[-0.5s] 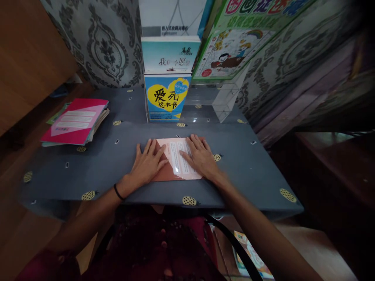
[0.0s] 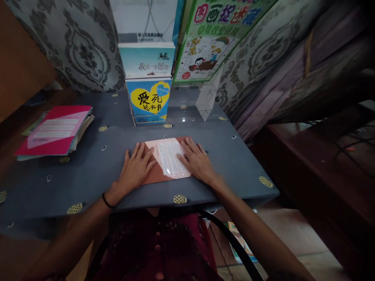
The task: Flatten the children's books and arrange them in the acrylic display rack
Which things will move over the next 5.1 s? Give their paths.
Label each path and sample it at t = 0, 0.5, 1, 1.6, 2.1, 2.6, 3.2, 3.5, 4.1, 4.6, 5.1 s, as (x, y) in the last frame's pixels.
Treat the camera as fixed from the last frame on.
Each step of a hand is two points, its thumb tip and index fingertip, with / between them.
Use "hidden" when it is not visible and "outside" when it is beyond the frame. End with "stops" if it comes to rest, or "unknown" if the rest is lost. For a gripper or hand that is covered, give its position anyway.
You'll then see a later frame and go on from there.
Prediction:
brown-bordered children's picture book: (167, 160) (167, 160) (167, 160) (167, 160) (167, 160) (167, 160) (170, 153) (171, 157) (163, 159) (160, 159) (160, 159)
left hand: (153, 160)/(152, 148) (151, 160)/(153, 152) (168, 179)/(169, 167) (160, 199)/(167, 189) (159, 194)/(169, 181) (167, 186)/(170, 174) (159, 172)/(165, 170) (154, 158)/(157, 166) (129, 157)/(132, 154) (129, 144)/(139, 137) (131, 143)/(139, 137)
right hand: (178, 155)/(179, 142) (184, 160)/(183, 148) (183, 171)/(174, 165) (137, 183)/(129, 177) (148, 155)/(143, 147) (183, 153)/(181, 143) (204, 157)/(197, 144) (194, 150)/(196, 135) (180, 152)/(180, 149) (139, 159)/(134, 154) (142, 149)/(139, 139)

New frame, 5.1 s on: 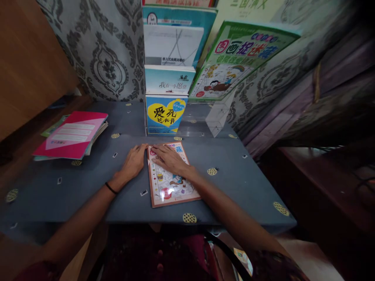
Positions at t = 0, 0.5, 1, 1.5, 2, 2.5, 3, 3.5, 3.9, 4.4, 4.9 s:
left hand: (142, 153)/(149, 147) (145, 153)/(151, 149) (168, 166)/(169, 155) (193, 209)/(201, 200) (193, 207)/(193, 204) (157, 174)/(152, 159) (153, 161)/(150, 154) (159, 162)/(157, 158) (152, 158)/(148, 146) (149, 156)/(152, 148) (151, 157)/(153, 148)
right hand: (152, 160)/(149, 150) (176, 153)/(172, 146) (180, 149)/(173, 143) (179, 148)/(173, 144) (177, 167)/(174, 158) (176, 169)/(175, 161) (176, 169)/(176, 161) (176, 171)/(176, 161) (167, 166)/(165, 157) (153, 157)/(150, 147) (167, 157)/(163, 145)

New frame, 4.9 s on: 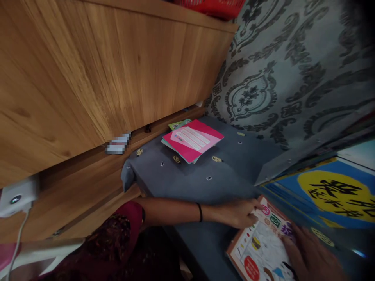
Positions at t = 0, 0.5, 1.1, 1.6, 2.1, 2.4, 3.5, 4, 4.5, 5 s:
left hand: (256, 219)/(263, 208) (252, 220)/(256, 215) (255, 216)/(263, 214) (271, 219)/(270, 209) (282, 222)/(280, 212) (284, 223)/(292, 220) (328, 266)/(335, 257) (342, 277)/(346, 266) outside outside
right hand: (285, 243)/(281, 219) (295, 249)/(296, 235) (304, 260)/(303, 245) (308, 262)/(311, 248) (326, 267)/(322, 249) (326, 266)/(321, 247) outside/(358, 257) outside/(365, 259) outside/(349, 256) outside/(346, 257)

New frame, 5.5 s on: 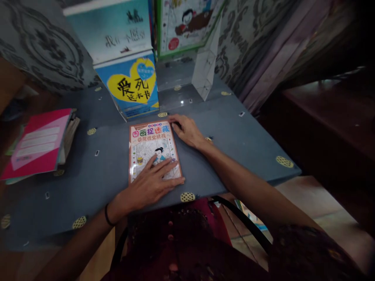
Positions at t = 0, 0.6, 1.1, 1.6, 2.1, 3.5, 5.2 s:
brown-bordered children's picture book: (154, 154) (154, 154) (154, 154) (154, 154) (153, 154) (212, 40) outside
left hand: (171, 185)/(183, 180) (141, 190)/(150, 180) (140, 191)/(148, 180) (139, 169)/(137, 155) (133, 157)/(134, 145) (157, 32)/(164, 50) outside
right hand: (173, 125)/(165, 119) (143, 162)/(132, 155) (136, 147)/(133, 134) (159, 165)/(155, 150) (166, 159)/(168, 138) (269, 44)/(242, 35) outside

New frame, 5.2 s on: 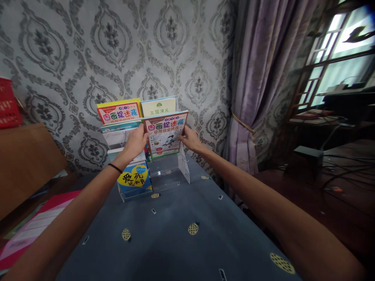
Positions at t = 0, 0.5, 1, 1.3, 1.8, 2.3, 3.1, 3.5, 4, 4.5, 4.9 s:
left hand: (147, 133)/(148, 129) (144, 131)/(146, 123) (146, 124)/(145, 123) (148, 119)/(145, 119) (146, 119)/(148, 121) (143, 115)/(144, 116) (145, 116)/(145, 115) (156, 133)/(157, 134) (153, 135)/(155, 135) stops

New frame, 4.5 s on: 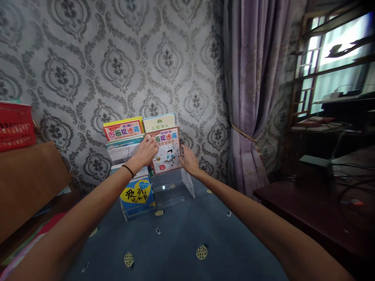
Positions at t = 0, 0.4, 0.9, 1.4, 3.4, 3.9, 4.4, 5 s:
right hand: (181, 157)/(180, 146) (182, 154)/(180, 147) (177, 144)/(178, 144) (178, 144)/(179, 143) (157, 224)/(158, 221) (148, 235)/(149, 234) (122, 255)/(123, 259) (120, 254)/(124, 257)

